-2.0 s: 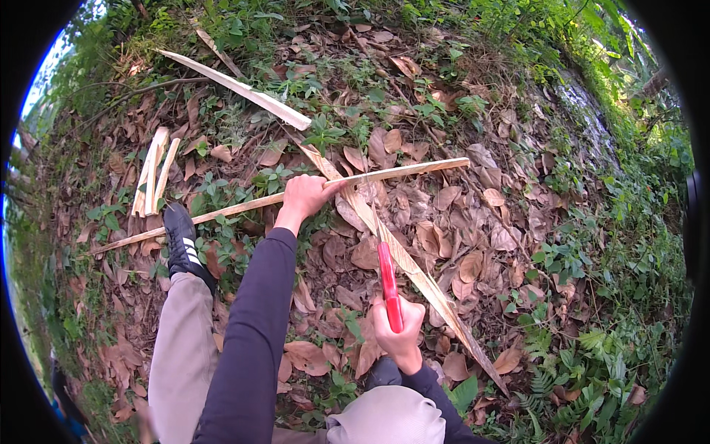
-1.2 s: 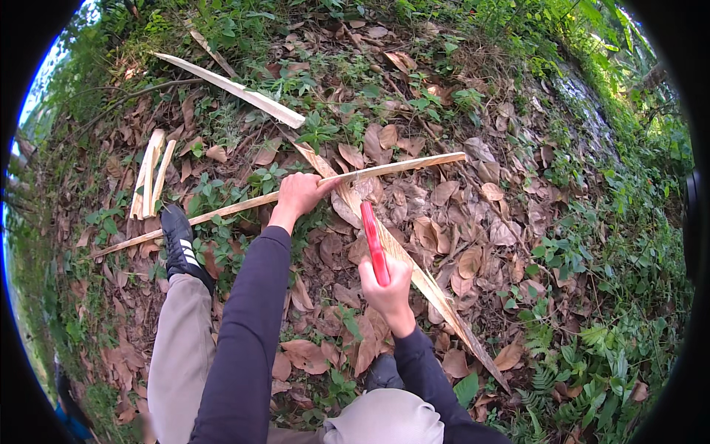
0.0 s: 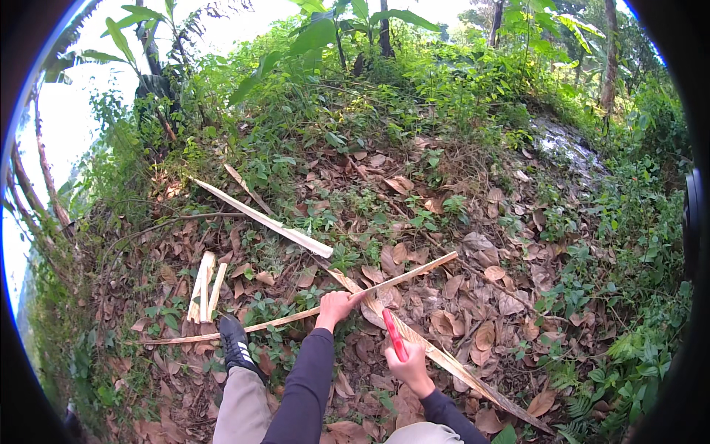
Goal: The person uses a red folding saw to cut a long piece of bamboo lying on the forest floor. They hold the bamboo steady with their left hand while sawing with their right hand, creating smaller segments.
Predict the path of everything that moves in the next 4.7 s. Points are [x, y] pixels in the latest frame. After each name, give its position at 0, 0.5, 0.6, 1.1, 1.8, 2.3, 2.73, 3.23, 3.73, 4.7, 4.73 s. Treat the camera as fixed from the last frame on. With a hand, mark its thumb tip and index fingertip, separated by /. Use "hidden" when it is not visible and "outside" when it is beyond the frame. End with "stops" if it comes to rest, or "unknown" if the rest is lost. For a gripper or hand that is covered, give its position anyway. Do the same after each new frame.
red-handled folding saw: [389, 322] [384, 309] [390, 329] [394, 326] [382, 307] [387, 328] [396, 340] [387, 310] [382, 304] [398, 348] [399, 343]
left hand: [367, 294]/[350, 304] [364, 297]/[348, 307] [365, 296]/[349, 306] [370, 303]/[354, 312] [352, 293]/[346, 307] stops
right hand: [391, 352]/[399, 362] [387, 339]/[394, 349] [391, 358]/[398, 367] [395, 355]/[404, 364] [383, 340]/[392, 352] [387, 353]/[396, 365] [393, 364]/[402, 375] [388, 341]/[396, 353] [383, 338]/[391, 349] [395, 372]/[402, 382] [395, 369]/[403, 379]

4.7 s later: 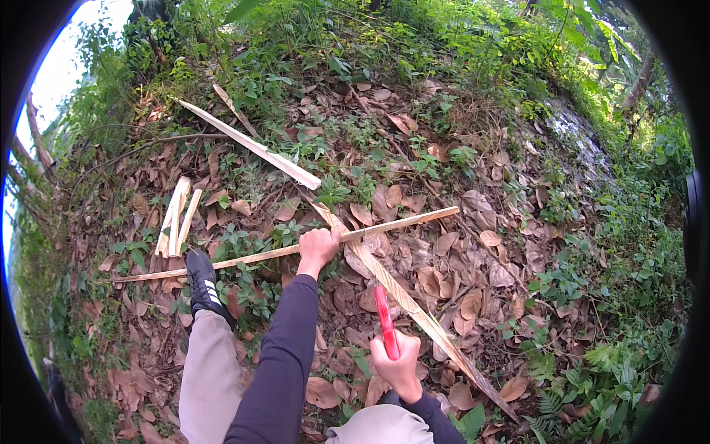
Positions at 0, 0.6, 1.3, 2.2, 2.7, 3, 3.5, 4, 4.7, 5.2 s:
red-handled folding saw: [382, 301] [372, 273] [377, 287] [377, 278] [373, 293] [374, 281] [372, 294] [380, 276] [384, 251] [383, 295]
right hand: [375, 331]/[382, 343] [355, 311]/[371, 324] [370, 325]/[382, 339] [370, 316]/[381, 328] [368, 329]/[376, 337] [369, 319]/[378, 328] [369, 331]/[380, 340] [374, 312]/[383, 324] [382, 293]/[392, 303] [377, 331]/[390, 343]

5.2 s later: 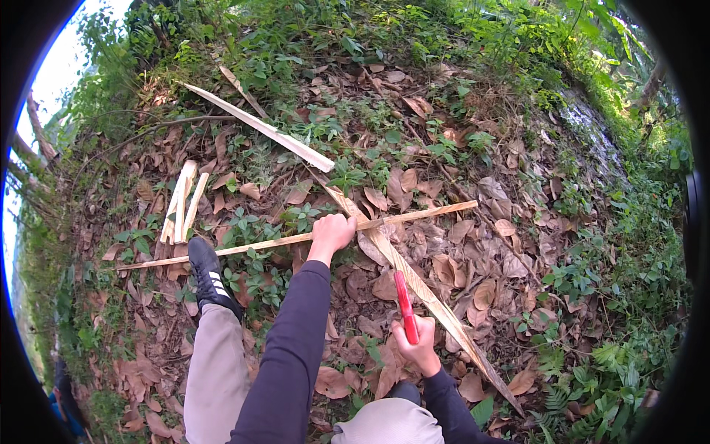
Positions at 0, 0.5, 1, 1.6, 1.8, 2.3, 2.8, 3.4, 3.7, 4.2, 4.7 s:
red-handled folding saw: [401, 284] [394, 257] [392, 277] [399, 275] [381, 270] [390, 307] [391, 290] [384, 248] [392, 255] [401, 266] [392, 279]
long thin bamboo strip: [300, 238] [301, 238] [296, 238] [297, 237] [285, 239] [292, 235] [295, 235] [294, 238] [299, 240] [296, 240] [290, 241]
left hand: [353, 218]/[342, 227] [350, 218]/[339, 227] [349, 217]/[338, 227] [353, 215]/[342, 224] [338, 215]/[326, 223] [344, 212]/[333, 220] [346, 213]/[336, 221] [346, 221]/[335, 227] [350, 224]/[340, 232] stops
right hand: [394, 321]/[407, 334] [389, 302]/[399, 313] [388, 321]/[399, 332] [392, 311]/[402, 323] [376, 314]/[388, 323] [380, 339]/[391, 348] [382, 326]/[392, 335] [377, 288]/[386, 298] [380, 292]/[388, 303] [394, 311]/[404, 322] [386, 317]/[397, 327]

